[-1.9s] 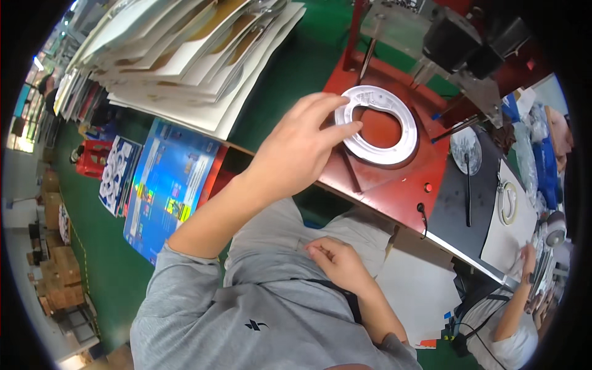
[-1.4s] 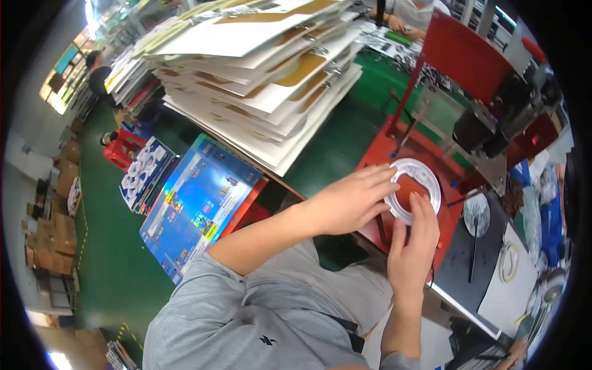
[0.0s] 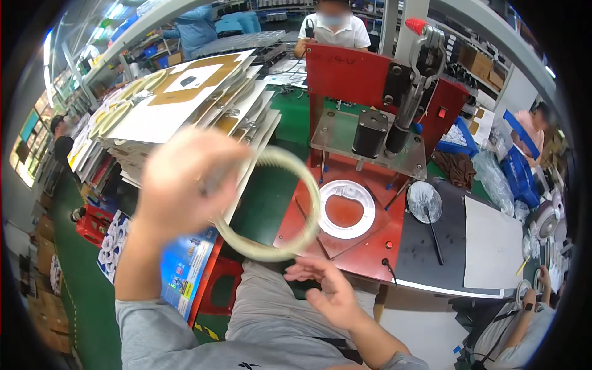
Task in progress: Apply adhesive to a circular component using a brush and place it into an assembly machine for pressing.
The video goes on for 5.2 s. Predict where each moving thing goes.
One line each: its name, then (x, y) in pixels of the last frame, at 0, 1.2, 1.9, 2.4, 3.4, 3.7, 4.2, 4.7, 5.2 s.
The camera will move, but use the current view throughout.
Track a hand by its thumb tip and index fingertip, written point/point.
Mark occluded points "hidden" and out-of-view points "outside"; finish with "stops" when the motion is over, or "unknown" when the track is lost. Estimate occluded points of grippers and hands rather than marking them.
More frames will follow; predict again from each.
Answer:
translucent toothed ring with gray band: (266, 203) (342, 263) (329, 248) (326, 261) (338, 294) (330, 289) (329, 288) (313, 265) (349, 214)
black adhesive brush: (434, 235) (434, 235) (444, 216) (441, 221) (354, 255) (371, 267) (396, 298) (434, 230) (413, 235)
left hand: (229, 171)/(245, 151) (308, 269)/(315, 252) (304, 257)/(308, 243) (295, 260)/(300, 243) (295, 255)/(309, 240) (292, 261)/(301, 245) (306, 290)/(322, 282) (275, 254)/(287, 236) (325, 207)/(316, 199)
right hand: (303, 293)/(299, 260) (410, 255)/(406, 242) (445, 228)/(449, 228) (448, 233)/(449, 231) (394, 271)/(387, 255) (414, 292)/(408, 270) (444, 277)/(428, 280) (437, 246)/(440, 239) (327, 237)/(337, 220)

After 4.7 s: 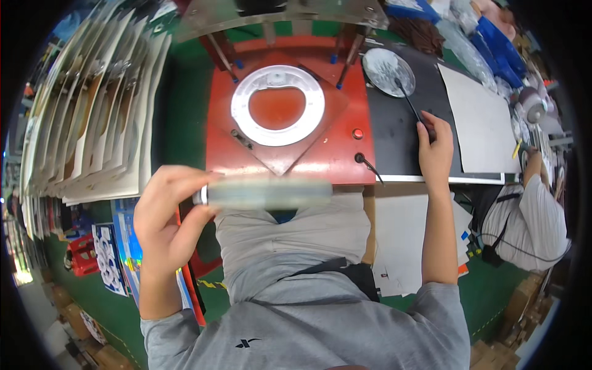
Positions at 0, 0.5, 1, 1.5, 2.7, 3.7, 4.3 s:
translucent toothed ring with gray band: (266, 193) (292, 109) (288, 85) (302, 81) (261, 87) (302, 84) (291, 83)
black adhesive brush: (413, 106) (403, 114) stops
left hand: (210, 204)/(209, 177) (250, 114)/(237, 107) (250, 111)/(242, 114) (281, 104)/(273, 85) (284, 103)/(271, 85) (209, 144)/(209, 137) (250, 143)/(249, 127)
right hand: (421, 124)/(423, 116) (266, 154)/(269, 126) (295, 123)/(298, 108) (495, 42)/(492, 33) outside (371, 174)/(369, 131) (340, 124)/(328, 103)

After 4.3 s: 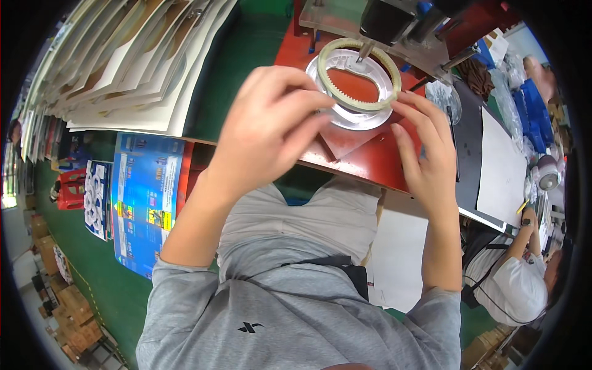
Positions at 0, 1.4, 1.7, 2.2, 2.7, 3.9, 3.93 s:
translucent toothed ring with gray band: (359, 75) (354, 74) (357, 74) (358, 73) (358, 74) (355, 87) (355, 87)
left hand: (314, 116)/(322, 100) (317, 112)/(317, 103) (318, 111)/(318, 102) (317, 112)/(319, 103) (317, 109)/(317, 101) (304, 124)/(314, 103) (304, 121)/(312, 101)
right hand: (398, 130)/(396, 107) (365, 112)/(364, 98) stops

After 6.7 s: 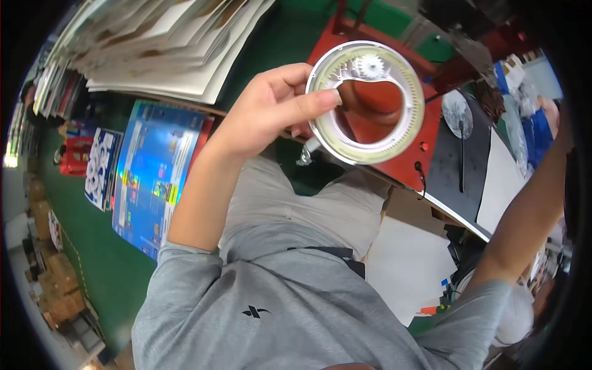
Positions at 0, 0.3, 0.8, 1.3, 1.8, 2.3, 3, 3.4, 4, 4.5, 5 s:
white plastic ring housing: (364, 103) (395, 143) (499, 202) (505, 197) stops
translucent toothed ring with gray band: (366, 102) (397, 142) (499, 202) (505, 197) stops
blue printed sheet with white back: (155, 176) (155, 176) (155, 176) (151, 176) (137, 183) (156, 177) (417, 272) (411, 289) (418, 249) stops
white plastic ring housing: hidden hidden hidden hidden (169, 153) (169, 149) (169, 144) (164, 143) (261, 122) (367, 85) (375, 89)
left hand: (335, 97)/(337, 95) (359, 155)/(365, 141) (284, 177)/(282, 180) (187, 183)/(161, 169) (151, 200)/(147, 186) (71, 212)/(63, 199) (188, 147)/(180, 138) (171, 147)/(163, 135) (195, 124)/(200, 99) (325, 106)/(352, 81) unknown

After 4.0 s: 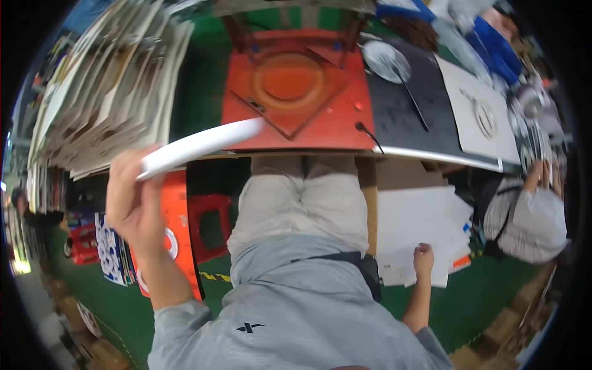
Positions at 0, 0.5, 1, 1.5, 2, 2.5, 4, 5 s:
black adhesive brush: (412, 98) (412, 98) (412, 98) (412, 98) (412, 98) (412, 98) (413, 95) (412, 81)
white plastic ring housing: (202, 148) (289, 79) stops
translucent toothed ring with gray band: hidden hidden hidden (42, 113) (160, 202) (265, 196) (310, 139) (301, 165)
left hand: (156, 169)/(151, 148) (261, 114)/(273, 82) (60, 73)/(53, 65) (45, 116)/(43, 123) (150, 183)/(155, 205) (233, 174)/(243, 195) (268, 154)/(267, 134) (253, 164)/(258, 141)
right hand: (414, 248)/(418, 245) (352, 167)/(348, 155) (299, 171)/(291, 134) (292, 210)/(285, 200) (252, 233)/(243, 225) (276, 218)/(282, 220) (417, 109)/(424, 110) (429, 99)/(429, 96)

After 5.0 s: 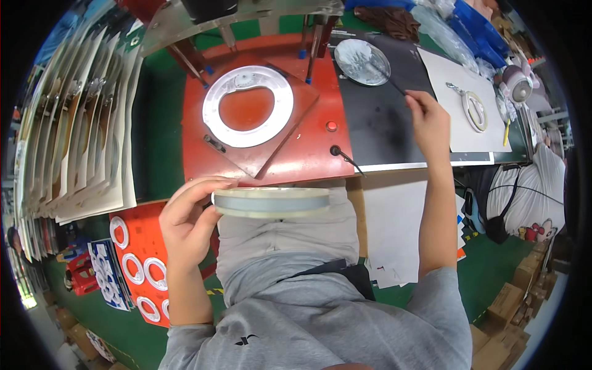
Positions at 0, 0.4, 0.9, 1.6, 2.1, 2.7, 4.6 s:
black adhesive brush: (388, 79) (386, 123) (299, 177) (369, 258) (390, 92) (373, 104) (373, 104)
translucent toothed ring with gray band: (271, 202) (287, 199) (287, 237) (300, 252) (259, 206) (261, 124) (248, 83)
left hand: (220, 208)/(221, 184) (231, 202)/(222, 168) (223, 223)/(218, 199) (262, 261)/(274, 252) (204, 213)/(199, 189) (218, 126)/(206, 120) (281, 99)/(267, 79)
right hand: (409, 98)/(409, 94) (413, 147)/(398, 134) (369, 186)/(346, 170) (417, 224)/(409, 221) (403, 109)/(404, 100) (269, 153)/(263, 129) (475, 8)/(472, 1)

